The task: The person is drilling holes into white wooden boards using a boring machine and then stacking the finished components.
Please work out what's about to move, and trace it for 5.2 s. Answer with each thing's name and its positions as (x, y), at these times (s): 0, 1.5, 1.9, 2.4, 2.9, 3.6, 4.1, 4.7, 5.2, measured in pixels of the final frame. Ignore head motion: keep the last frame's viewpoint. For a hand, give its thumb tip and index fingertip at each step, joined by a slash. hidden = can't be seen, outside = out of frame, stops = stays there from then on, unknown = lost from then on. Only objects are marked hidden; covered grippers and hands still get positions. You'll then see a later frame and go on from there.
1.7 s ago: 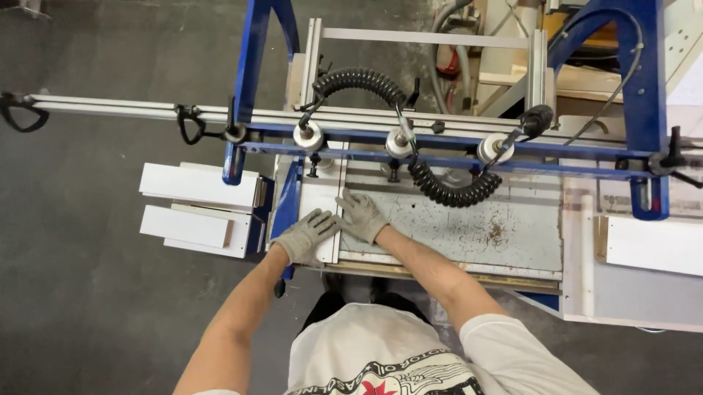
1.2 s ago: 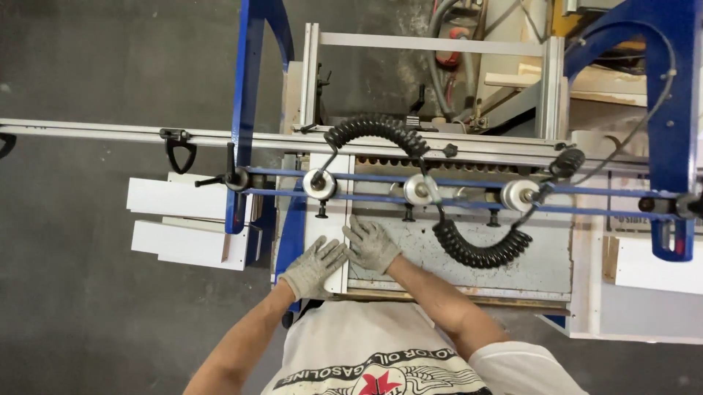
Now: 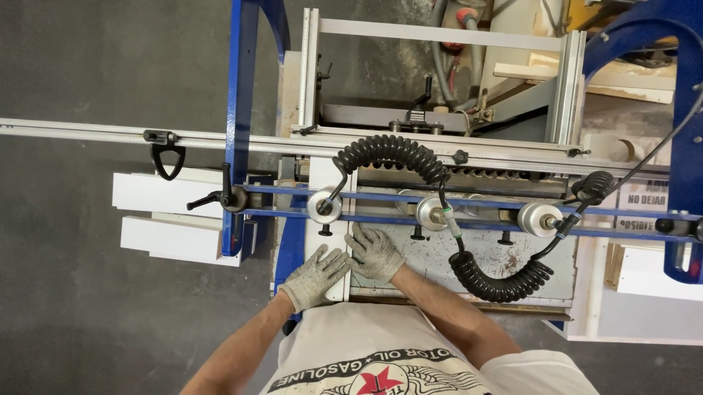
white wooden board: (330, 230) (335, 255) (329, 245) (335, 272) (321, 369) (652, 382) (700, 279) (676, 269) (676, 269)
left hand: (333, 302)/(348, 269) (339, 302)/(354, 262) (337, 288)/(323, 268) (333, 295)/(320, 286) outside/(324, 366) (395, 325)/(394, 314) (416, 323)/(408, 316) (322, 358)/(323, 347) (262, 375)/(265, 365)
right hand: (349, 258)/(344, 237) (350, 264)/(352, 236) (352, 289)/(355, 257) (343, 302)/(359, 286) (342, 384)/(355, 362) (601, 356)/(593, 344) (656, 265)/(642, 264) (445, 279)/(450, 272) (237, 339)/(235, 314)

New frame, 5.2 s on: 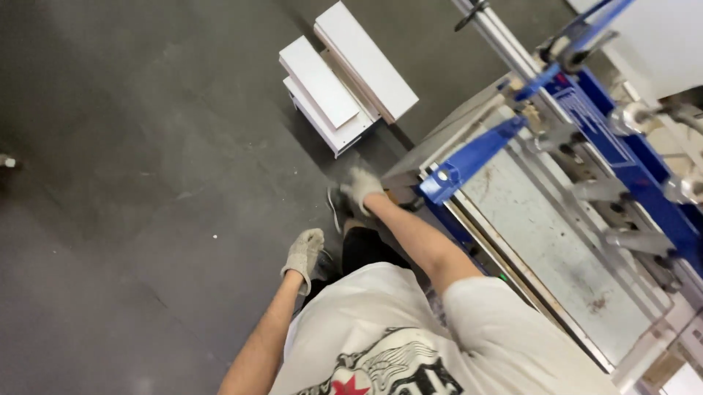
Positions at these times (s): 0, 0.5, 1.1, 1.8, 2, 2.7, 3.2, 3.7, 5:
white wooden board: (319, 82) (317, 73) (313, 64) (407, 192) (445, 217) (462, 178) (499, 166) (514, 164) (504, 158)
left hand: (321, 234)/(321, 232) (301, 185)/(301, 192) (301, 158)/(297, 163) (389, 180)/(371, 184) (438, 210)/(417, 216) (407, 204)/(403, 209) (461, 225)/(481, 199) (480, 219)/(504, 206) (466, 211)/(489, 201)
right hand: (340, 188)/(349, 170) (320, 115)/(342, 89) (324, 103)/(339, 74) (435, 217)/(466, 207) (455, 229)/(473, 223) (479, 185)/(489, 181) (498, 173)/(507, 165) (500, 188)/(517, 172) (501, 182)/(518, 165)

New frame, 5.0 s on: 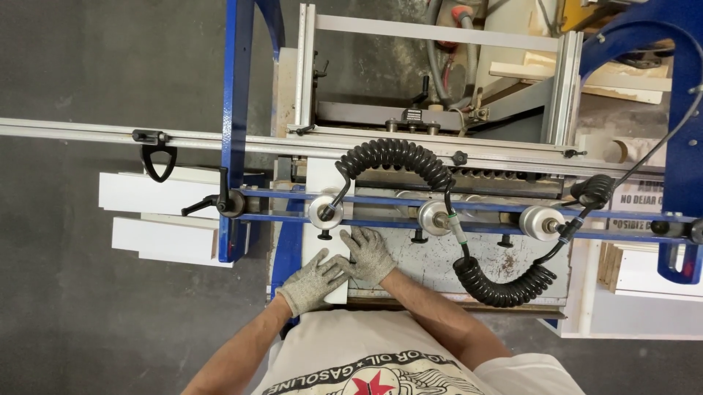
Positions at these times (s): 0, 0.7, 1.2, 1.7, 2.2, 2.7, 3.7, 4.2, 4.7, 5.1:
white wooden board: (327, 232) (332, 234) (335, 236) (327, 229) (337, 249) (299, 326) (330, 274) (328, 237) (335, 240) (336, 234)
left hand: (333, 307)/(347, 277) (337, 313)/(353, 280) (342, 313)/(353, 275) (328, 290)/(314, 265) (330, 285)/(312, 272) (300, 363)/(311, 343) (333, 325)/(336, 315) (339, 315)/(331, 300) (342, 319)/(356, 273) (341, 314)/(358, 273)
right hand: (339, 259)/(340, 234) (344, 262)/(345, 235) (343, 259)/(344, 234) (334, 297)/(345, 264) (340, 303)/(361, 279) (341, 353)/(349, 343) (345, 273)/(349, 251) (341, 232)/(345, 211) (350, 259)/(346, 235) (354, 258)/(349, 236)

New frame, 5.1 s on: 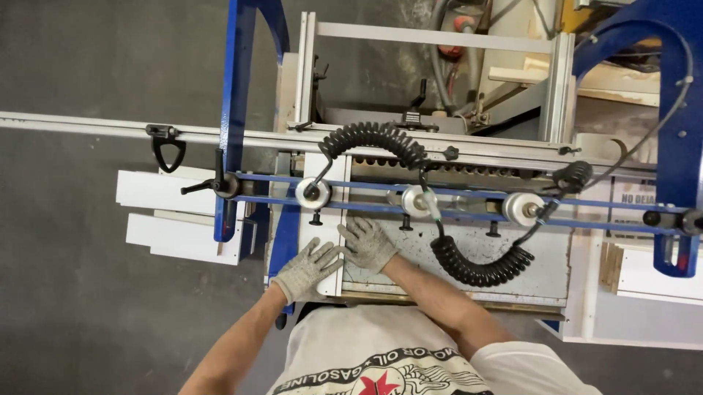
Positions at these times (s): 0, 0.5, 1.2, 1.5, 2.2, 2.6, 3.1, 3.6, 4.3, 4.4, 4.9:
white wooden board: (324, 225) (319, 221) (319, 221) (320, 221) (324, 223) (327, 248) (325, 239) (333, 342) outside outside (682, 259)
left hand: (325, 303)/(344, 263) (321, 298)/(341, 264) (321, 297)/(341, 264) (321, 297)/(341, 264) (328, 303)/(342, 262) (324, 299)/(338, 259) (319, 270)/(303, 253) (316, 328)/(316, 324) outside/(461, 348) (501, 381)/(473, 329) (399, 323)/(376, 309)
right hand: (342, 250)/(337, 227) (341, 251)/(336, 230) (340, 250)/(336, 229) (340, 249)/(336, 228) (341, 249)/(336, 227) (335, 260)/(339, 228) (339, 283)/(346, 253) (332, 326)/(349, 319) (491, 384)/(501, 368) (568, 380)/(570, 366) (674, 256)/(656, 257)

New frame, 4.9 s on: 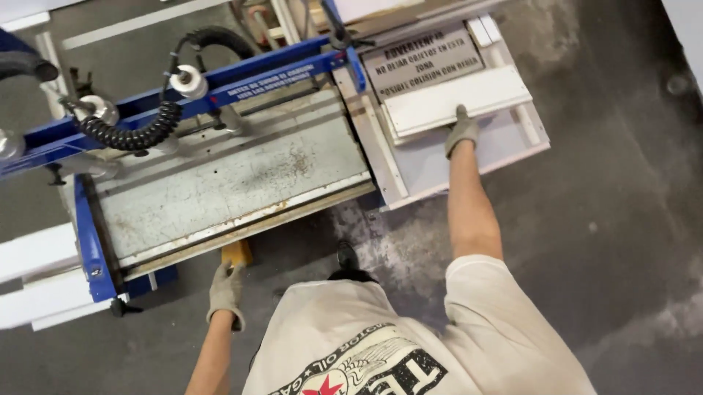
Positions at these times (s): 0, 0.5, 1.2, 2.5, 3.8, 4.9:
white wooden board: (457, 102) (449, 105) (439, 102) stops
white wooden board: (40, 301) (40, 301) (40, 301) outside (162, 248) (128, 197)
left hand: (244, 261)/(230, 262) (221, 290)/(219, 288) (135, 381)/(148, 373) (41, 392)/(7, 380) (154, 247)/(154, 246) (148, 259)/(145, 222)
right hand: (459, 105)/(459, 116) (431, 107)/(447, 126) (119, 357)/(121, 341) (6, 372)/(15, 336) (175, 254)/(180, 235) (142, 204)/(159, 193)

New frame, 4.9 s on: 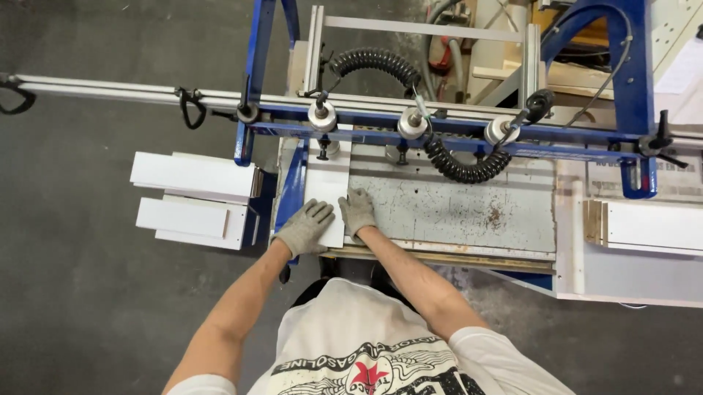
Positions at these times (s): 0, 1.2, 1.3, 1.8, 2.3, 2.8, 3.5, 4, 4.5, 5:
white wooden board: (327, 187) (322, 177) (321, 177) (322, 177) (322, 177) (323, 178) (328, 187) (336, 221) (329, 278) (329, 267)
left hand: (327, 253)/(334, 217) (318, 245)/(336, 215) (318, 244)/(336, 216) (317, 245)/(335, 216) (319, 244)/(336, 215) (324, 247)/(335, 212) (328, 237)/(312, 222) (332, 248)/(309, 241) (275, 299)/(297, 292) (296, 337)/(300, 331)
right hand: (338, 199)/(348, 192) (341, 198)/(343, 181) (341, 198)/(343, 181) (341, 197)/(343, 179) (341, 198)/(343, 179) (336, 197)/(342, 178) (340, 245)/(347, 215) (333, 260)/(346, 254) (336, 302)/(351, 287) (372, 251)/(347, 232)

